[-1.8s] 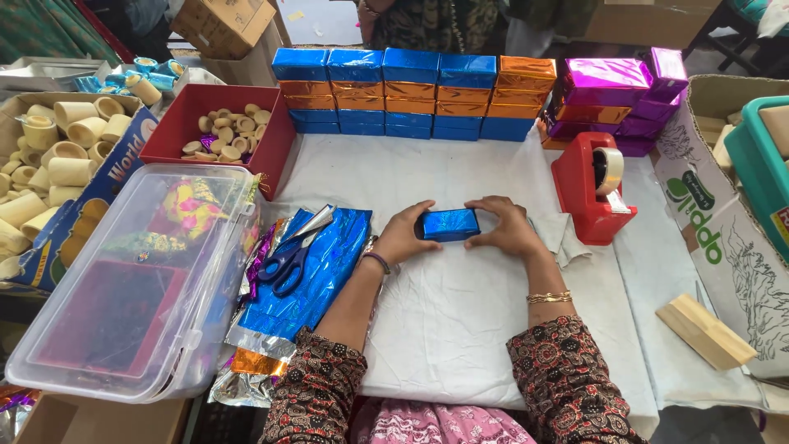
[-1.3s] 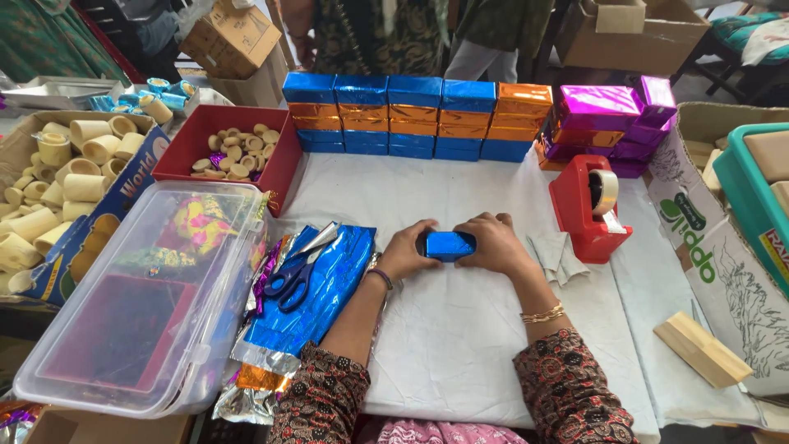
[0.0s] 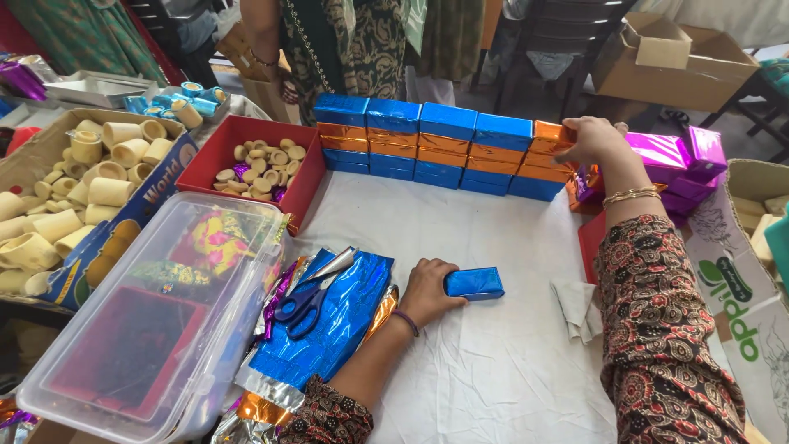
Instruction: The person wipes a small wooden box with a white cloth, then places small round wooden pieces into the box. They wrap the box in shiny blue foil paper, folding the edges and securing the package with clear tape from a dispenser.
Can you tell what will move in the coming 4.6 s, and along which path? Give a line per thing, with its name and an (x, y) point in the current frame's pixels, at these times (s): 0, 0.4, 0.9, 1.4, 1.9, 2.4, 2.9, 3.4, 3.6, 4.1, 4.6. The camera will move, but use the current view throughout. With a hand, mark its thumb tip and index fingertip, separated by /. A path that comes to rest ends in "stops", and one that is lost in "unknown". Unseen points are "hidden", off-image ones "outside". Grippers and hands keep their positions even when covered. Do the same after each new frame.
blue foil-wrapped box: (473, 284) (474, 287) (474, 293) (568, 130) (553, 133) (553, 133) (563, 141) stops
orange foil-wrapped box: (555, 137) (508, 220) (503, 249) (503, 249) (503, 249) (503, 249) (502, 250) (547, 190) (576, 129) (563, 115) (579, 122)
left hand: (465, 304)/(458, 272) (464, 308)/(459, 278) (466, 320)/(462, 258) (464, 318)/(461, 253) (464, 317)/(461, 254) (464, 318)/(461, 255) (467, 317)/(463, 255) (468, 316)/(464, 257) (467, 316)/(464, 257) (469, 319)/(460, 246) (474, 291)/(454, 249)
right hand: (551, 165)/(564, 127) (514, 244)/(516, 206) (487, 312)/(475, 273) (569, 151)/(574, 109) (554, 154)/(558, 119) (550, 154)/(554, 118) (505, 276)/(495, 231) (550, 211)/(543, 175) (581, 151)/(579, 110) (566, 135)/(565, 99) (477, 238)/(473, 219)

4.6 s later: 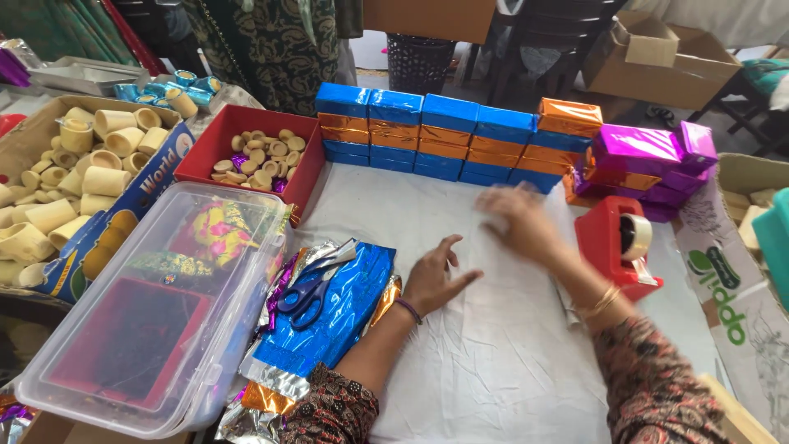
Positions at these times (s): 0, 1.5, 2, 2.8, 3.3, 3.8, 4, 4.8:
small wooden box: hidden hidden hidden (524, 290) (474, 267) (452, 257) (487, 275) (476, 274)
white cloth: (571, 305) (571, 305) (571, 305) (571, 305) (586, 296) (466, 265) (501, 247) (476, 259)
left hand: (479, 276)/(459, 237) (528, 355)/(528, 329) (548, 328)/(551, 313) (524, 291)/(531, 262) (472, 246)/(468, 245) (445, 241)/(453, 236) (471, 246)/(485, 244) (461, 241)/(476, 241)

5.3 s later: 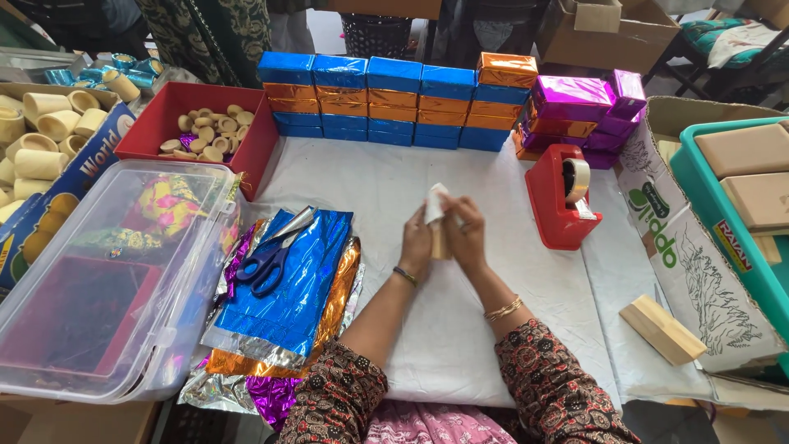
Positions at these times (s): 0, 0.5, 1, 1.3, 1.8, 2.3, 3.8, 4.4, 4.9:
small wooden box: (439, 232) (436, 230) (430, 216) (402, 204) (406, 205) (405, 209) (399, 206) (406, 208) (392, 207)
white cloth: (436, 203) (440, 204) (441, 204) (409, 224) (412, 228) (425, 212) (417, 217) (424, 215) (416, 219)
left hand: (422, 203)/(435, 196) (434, 208)/(425, 201) (419, 203)/(409, 185) (391, 194)/(392, 179) (394, 194)/(396, 185) (404, 197)/(399, 192) (395, 194)/(392, 185) (400, 193)/(397, 190) (389, 189)/(386, 188)
right hand: (444, 213)/(436, 194) (444, 212)/(435, 192) (442, 209)/(438, 190) (418, 224)/(410, 209) (418, 224)/(412, 218) (417, 222)/(422, 208) (421, 220)/(422, 200) (425, 219)/(422, 197) (417, 225)/(412, 198)

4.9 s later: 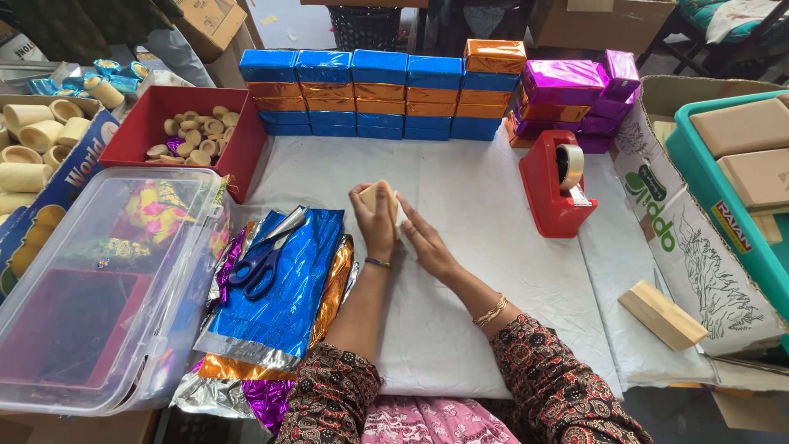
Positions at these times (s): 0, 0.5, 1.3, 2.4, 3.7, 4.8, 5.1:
small wooden box: (381, 205) (379, 207) (416, 229) (442, 224) (427, 225) (413, 214) (414, 216)
white cloth: (401, 216) (396, 220) (422, 197) (463, 194) (434, 191) (421, 196) (424, 199)
left hand: (377, 187)/(374, 186) (366, 190)/(368, 189) (411, 202)/(412, 201) (445, 228)/(428, 203) (420, 203)/(422, 191) (405, 199)/(408, 192) (411, 200)/(413, 194)
right hand: (406, 221)/(400, 194) (400, 224)/(395, 196) (428, 204)/(423, 182) (473, 184)/(462, 181) (435, 196)/(438, 172) (426, 201)/(434, 178) (423, 202)/(427, 181)

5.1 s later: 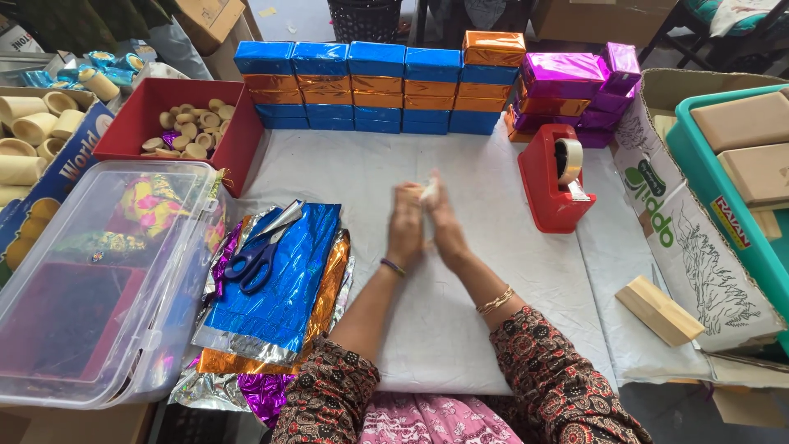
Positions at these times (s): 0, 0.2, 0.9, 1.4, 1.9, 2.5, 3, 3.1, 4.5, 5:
small wooden box: (418, 210) (421, 209) (376, 199) (439, 205) (451, 213) (440, 212) (435, 216) (419, 206) (403, 199) (386, 199)
white cloth: (429, 192) (430, 188) (401, 216) (467, 179) (461, 177) (450, 183) (445, 184) (430, 194) (417, 203) (402, 210)
left hand: (415, 193)/(417, 188) (420, 194)/(422, 189) (359, 182)/(357, 180) (437, 211)/(431, 194) (448, 208)/(438, 182) (436, 199)/(437, 181) (429, 203)/(428, 187) (419, 195)/(420, 186) (389, 185)/(392, 181) (372, 186)/(377, 184)
right hand: (428, 196)/(432, 174) (437, 193)/(439, 173) (402, 218)/(398, 194) (479, 180)/(472, 167) (476, 180)/(471, 159) (459, 187)/(463, 167) (449, 190)/(456, 167) (437, 196)/(440, 172) (415, 207)/(414, 185) (400, 216)/(400, 189)

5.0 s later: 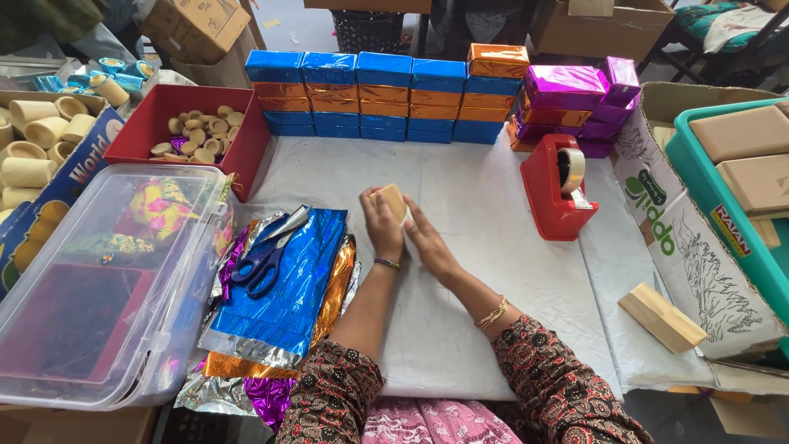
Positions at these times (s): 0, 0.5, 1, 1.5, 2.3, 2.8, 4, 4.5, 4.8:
small wooden box: (391, 206) (400, 206) (406, 206) (402, 206) (393, 209) (418, 211) (387, 204) (396, 204) (431, 229)
white cloth: (407, 217) (414, 214) (420, 210) (414, 212) (421, 217) (438, 199) (404, 219) (410, 214) (440, 198)
left hand: (378, 193)/(382, 191) (391, 192)/(393, 188) (397, 190)/(401, 186) (389, 191)/(395, 187) (381, 189)/(370, 192) (420, 194)/(416, 188) (371, 191)/(378, 187) (390, 191)/(394, 188) (426, 204)/(423, 202)
right hand: (405, 223)/(406, 196) (417, 215)/(422, 195) (422, 212)/(425, 187) (416, 211)/(418, 185) (408, 217)/(407, 200) (434, 206)/(435, 185) (410, 217)/(406, 193) (417, 214)/(416, 190) (446, 198)/(435, 182)

